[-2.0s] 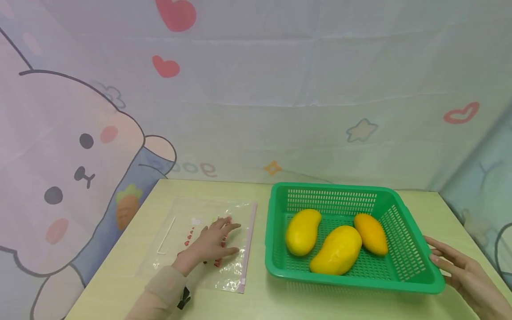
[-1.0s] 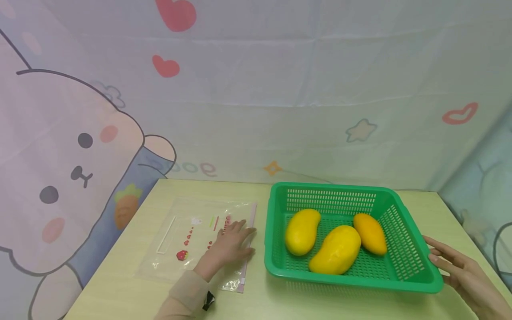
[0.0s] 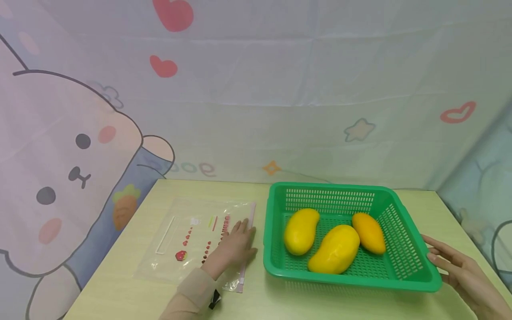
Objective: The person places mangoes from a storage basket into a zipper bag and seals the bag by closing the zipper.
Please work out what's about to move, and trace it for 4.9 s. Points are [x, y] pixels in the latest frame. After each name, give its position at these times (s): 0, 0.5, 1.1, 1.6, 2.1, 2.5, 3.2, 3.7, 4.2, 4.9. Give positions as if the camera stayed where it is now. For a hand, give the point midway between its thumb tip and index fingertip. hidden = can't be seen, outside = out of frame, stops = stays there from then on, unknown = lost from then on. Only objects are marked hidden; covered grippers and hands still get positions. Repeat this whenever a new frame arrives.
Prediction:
clear zipper bag with strawberry print: [198, 244] [198, 244] [199, 244] [199, 244] [200, 243] [199, 242] [199, 241] [203, 240] [207, 239] [211, 240]
right hand: [411, 237] [411, 237] [412, 238] [412, 238] [415, 239] [414, 240] [408, 231] [390, 230] [363, 227] [327, 218]

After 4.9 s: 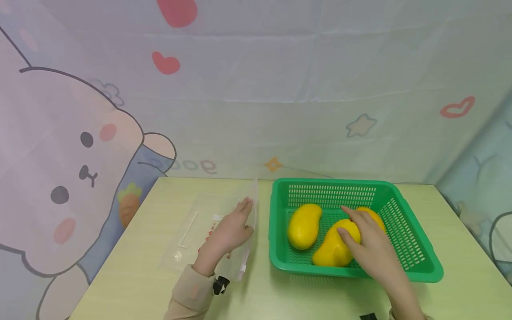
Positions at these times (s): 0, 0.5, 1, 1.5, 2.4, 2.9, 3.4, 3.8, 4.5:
clear zipper bag with strawberry print: [216, 236] [220, 237] [225, 238] [229, 238] [232, 237] [234, 237] [237, 230] [240, 225] [240, 226]
left hand: [249, 209] [250, 207] [253, 206] [256, 205] [257, 205] [252, 208] [244, 201] [234, 194] [234, 199]
right hand: [331, 213] [306, 213] [284, 211] [269, 209] [259, 208] [262, 208] [269, 207] [277, 206] [280, 206]

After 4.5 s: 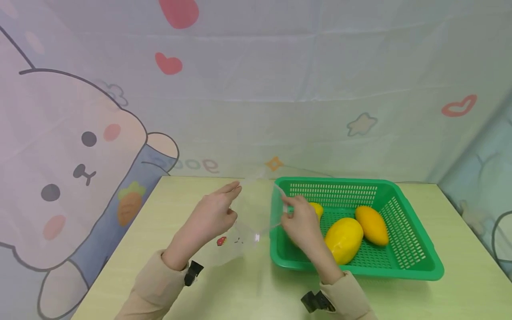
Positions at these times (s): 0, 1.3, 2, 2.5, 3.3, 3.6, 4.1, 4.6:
left hand: [235, 197] [247, 198] stops
right hand: [281, 204] [272, 208] [286, 213] [300, 217] [320, 231] [325, 234] [327, 239] [329, 240]

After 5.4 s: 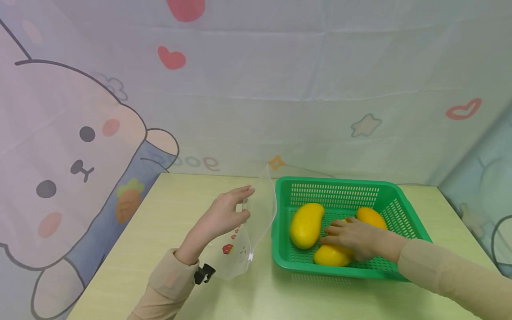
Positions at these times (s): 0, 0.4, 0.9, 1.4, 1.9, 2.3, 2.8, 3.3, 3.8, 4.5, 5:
large yellow mango: [339, 245] [339, 245] [340, 246] [341, 246] [340, 244] [336, 243] [335, 242] [336, 239] [327, 237] [320, 232] [314, 225]
right hand: [329, 243] [329, 243] [330, 245] [332, 242] [333, 239] [328, 238] [329, 237] [328, 235] [320, 233] [312, 230] [307, 222]

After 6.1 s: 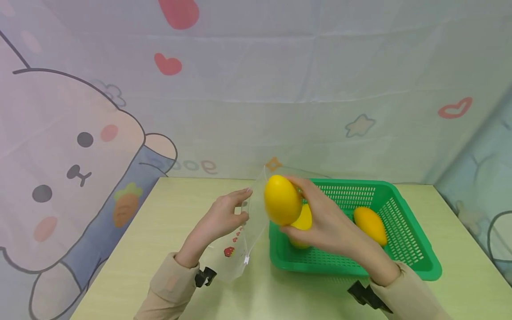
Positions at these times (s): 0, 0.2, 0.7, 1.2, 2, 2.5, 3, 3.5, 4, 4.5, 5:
large yellow mango: [283, 200] [280, 198] [270, 197] [266, 198] [263, 208] [257, 218] [250, 224] [244, 225] [238, 226] [235, 225] hidden
left hand: [249, 199] [249, 199] [248, 199] [250, 199] [251, 199] [249, 197] [245, 195] [241, 191] [236, 187] [233, 185] unknown
right hand: [280, 201] [276, 200] [267, 197] [263, 198] [260, 204] [261, 215] [271, 213] [281, 210] [286, 209] [291, 207] unknown

